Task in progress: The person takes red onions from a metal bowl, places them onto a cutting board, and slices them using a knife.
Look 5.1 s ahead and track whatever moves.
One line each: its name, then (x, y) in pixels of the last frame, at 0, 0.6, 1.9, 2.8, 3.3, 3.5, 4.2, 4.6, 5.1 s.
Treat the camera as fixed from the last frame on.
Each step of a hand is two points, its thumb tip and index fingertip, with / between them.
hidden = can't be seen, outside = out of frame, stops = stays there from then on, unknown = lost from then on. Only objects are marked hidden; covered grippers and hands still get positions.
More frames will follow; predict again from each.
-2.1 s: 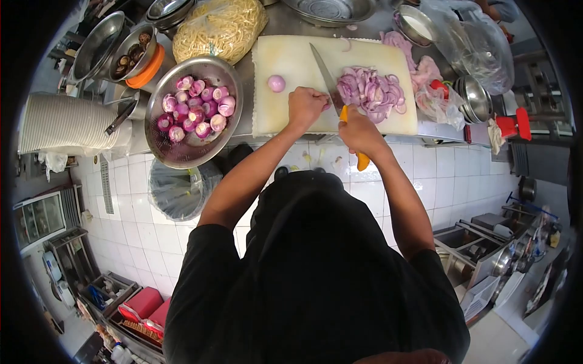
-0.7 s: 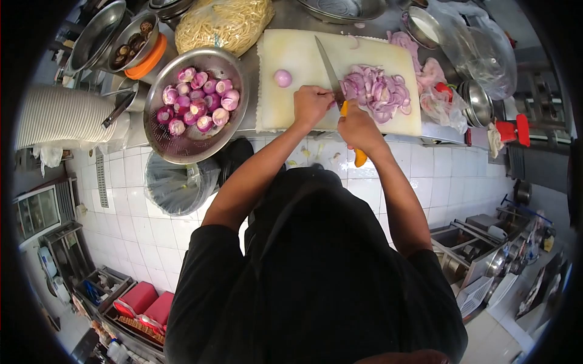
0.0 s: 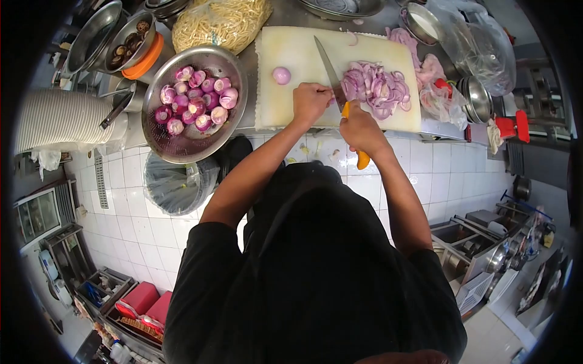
chef's knife with yellow handle: (341, 98) (342, 98) (323, 107) (340, 88) (335, 88) (333, 88) (344, 86) (340, 93) (334, 88)
peeled red onion half: (281, 76) (281, 76) (282, 73) (325, 94) (326, 93) (325, 94) (332, 90) (313, 93) (324, 92)
left hand: (331, 91)/(328, 91) (331, 91)/(329, 93) (284, 74)/(280, 62) (328, 94)/(329, 89) (324, 89)/(326, 85) (322, 90)/(324, 86) (330, 95)/(338, 90) (316, 88)/(313, 88) (322, 88)/(320, 87)
right hand: (347, 120)/(350, 115) (349, 120)/(351, 109) (326, 125)/(333, 123) (341, 106)/(347, 102) (339, 107)/(344, 97) (337, 111)/(343, 102) (352, 104)/(355, 98) (345, 112)/(351, 102) (338, 108)/(344, 98)

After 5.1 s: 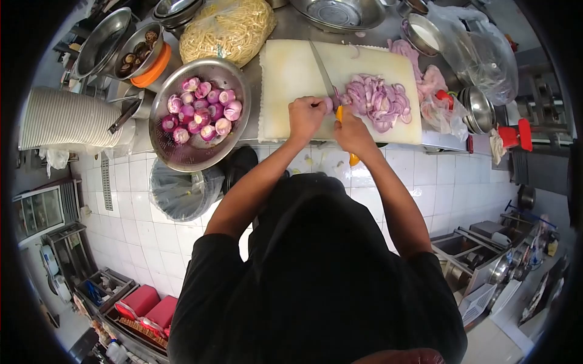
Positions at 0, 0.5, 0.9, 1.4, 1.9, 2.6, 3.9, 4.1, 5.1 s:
right hand: (339, 121)/(345, 111) (342, 121)/(347, 112) (338, 126)/(343, 115) (338, 125)/(344, 117) (344, 127)/(348, 118) (338, 123)/(342, 111) (337, 122)/(342, 115) (347, 130)/(350, 119) (332, 123)/(338, 112)

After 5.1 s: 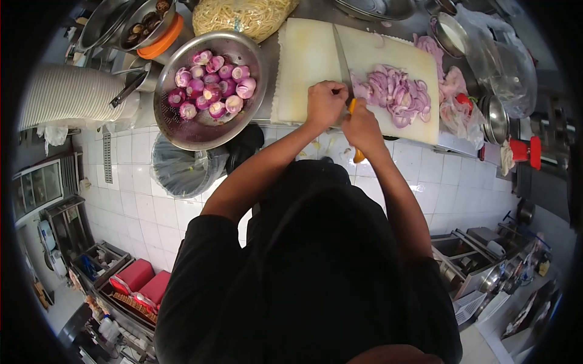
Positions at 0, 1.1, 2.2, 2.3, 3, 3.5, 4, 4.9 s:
chef's knife with yellow handle: (350, 93) (367, 98) stops
left hand: (344, 89)/(343, 89) (215, 92)/(203, 78) (210, 91)/(211, 90) (210, 95)/(211, 96) (137, 157)/(130, 153) (187, 89)/(184, 68) (204, 60)/(202, 48) (225, 94)/(232, 78)
right hand: (350, 112)/(358, 101) (367, 117)/(373, 109) stops

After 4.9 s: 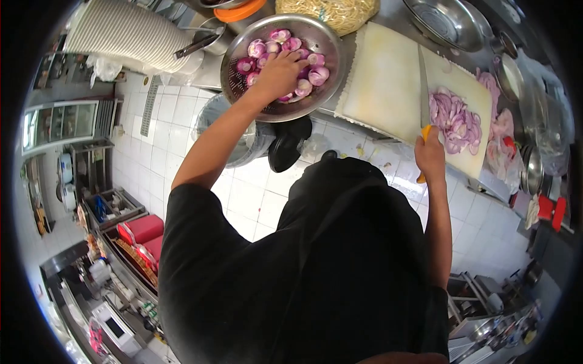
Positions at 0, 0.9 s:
left hand: (296, 75)/(306, 62) (284, 68)/(282, 49)

